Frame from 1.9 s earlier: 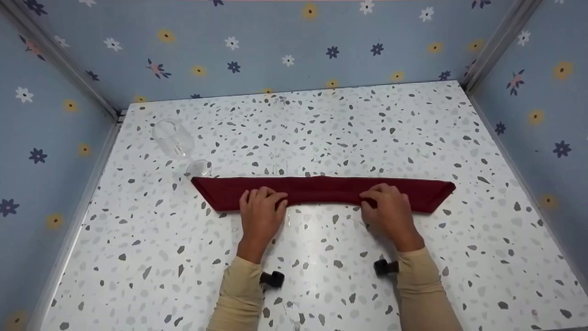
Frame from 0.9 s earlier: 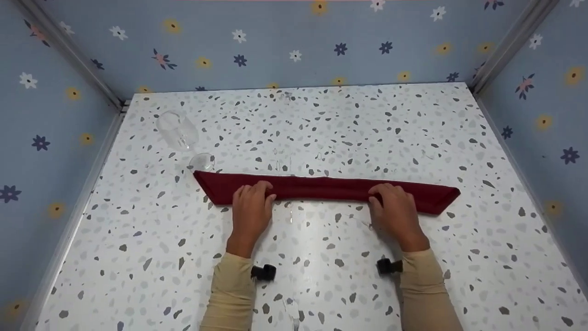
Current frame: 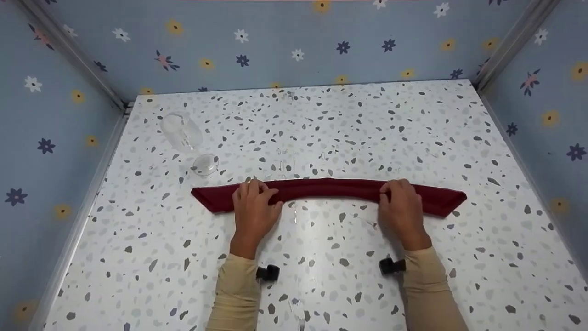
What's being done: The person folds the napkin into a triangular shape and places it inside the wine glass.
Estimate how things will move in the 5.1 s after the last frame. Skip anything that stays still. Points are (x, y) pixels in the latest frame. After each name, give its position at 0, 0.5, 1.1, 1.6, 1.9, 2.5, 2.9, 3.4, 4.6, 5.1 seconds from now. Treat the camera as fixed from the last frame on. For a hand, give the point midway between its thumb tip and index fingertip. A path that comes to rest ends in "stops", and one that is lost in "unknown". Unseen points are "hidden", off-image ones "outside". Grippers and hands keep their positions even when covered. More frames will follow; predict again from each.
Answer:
dark red cloth napkin: (328, 188) (328, 187) (328, 190) (326, 190) (325, 188) (322, 189) (320, 189) (320, 193) (317, 194) (316, 195)
left hand: (271, 191) (271, 188) (269, 188) (268, 184) (268, 185) (267, 184) (268, 183) (267, 183) (297, 188) (299, 189)
right hand: (375, 188) (373, 190) (374, 185) (372, 184) (361, 185) (339, 182) (330, 182) (327, 189) (320, 193) (319, 195)

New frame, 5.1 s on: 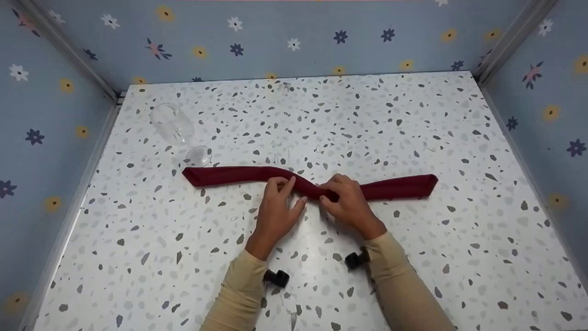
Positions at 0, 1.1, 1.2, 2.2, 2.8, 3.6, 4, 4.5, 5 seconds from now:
dark red cloth napkin: (310, 189) (305, 192) (305, 193) (303, 191) (303, 182) (306, 168) (312, 163) (318, 158) (318, 160)
left hand: (293, 183) (300, 189) (300, 189) (298, 195) (286, 187) (293, 188) (296, 190) (303, 194) (310, 199)
right hand: (313, 189) (308, 196) (308, 196) (309, 196) (313, 184) stops

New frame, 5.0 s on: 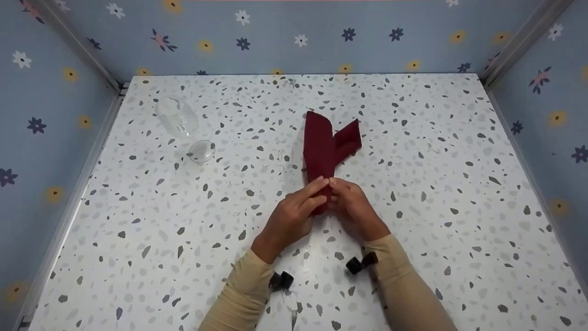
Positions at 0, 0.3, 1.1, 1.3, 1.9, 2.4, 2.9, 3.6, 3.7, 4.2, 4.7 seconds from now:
dark red cloth napkin: (323, 158) (327, 157) (339, 154) (340, 157) (345, 159) (344, 162) (347, 164) (350, 165) (351, 165) (358, 164) (356, 164)
left hand: (315, 197) (314, 196) (314, 186) (313, 186) (311, 185) (312, 187) (313, 186) (307, 184) (308, 183) (304, 179) (306, 183)
right hand: (316, 178) (320, 175) (320, 175) (319, 174) (317, 175) (318, 175) (320, 175) (324, 170) (325, 170) (333, 166) (332, 165)

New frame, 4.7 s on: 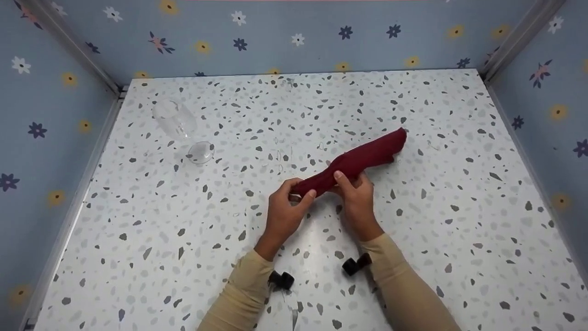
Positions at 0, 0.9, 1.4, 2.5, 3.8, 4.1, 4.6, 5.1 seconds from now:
right hand: (330, 164) (343, 170) (340, 159) (328, 164) (320, 171) (320, 171) (324, 170) (334, 165)

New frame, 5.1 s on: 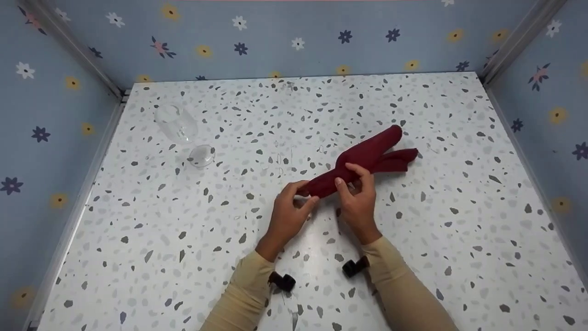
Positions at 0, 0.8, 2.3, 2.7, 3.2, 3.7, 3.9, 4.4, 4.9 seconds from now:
left hand: (309, 186) (291, 182) (241, 165) (221, 161) (207, 157) (187, 140) (182, 135) (174, 127) (173, 126)
right hand: (334, 168) (340, 167) (337, 169) (333, 172) (329, 173) (326, 175) stops

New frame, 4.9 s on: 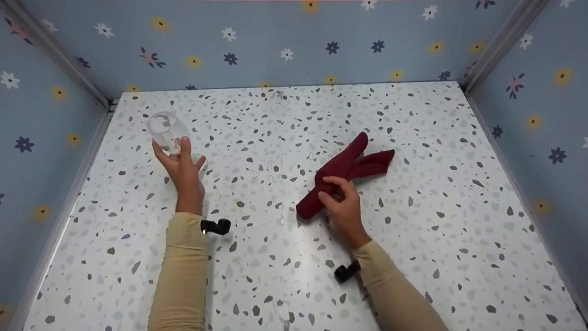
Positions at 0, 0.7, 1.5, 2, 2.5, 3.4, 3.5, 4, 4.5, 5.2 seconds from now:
clear wine glass: (173, 139) (194, 142) (214, 147) (221, 150) (227, 152) (244, 158) (246, 159) (254, 161) (257, 163) (264, 166)
left hand: (162, 135) (179, 137) (204, 142) (210, 145) (217, 147) (233, 153) (235, 153) (243, 155) (247, 157) (254, 161)

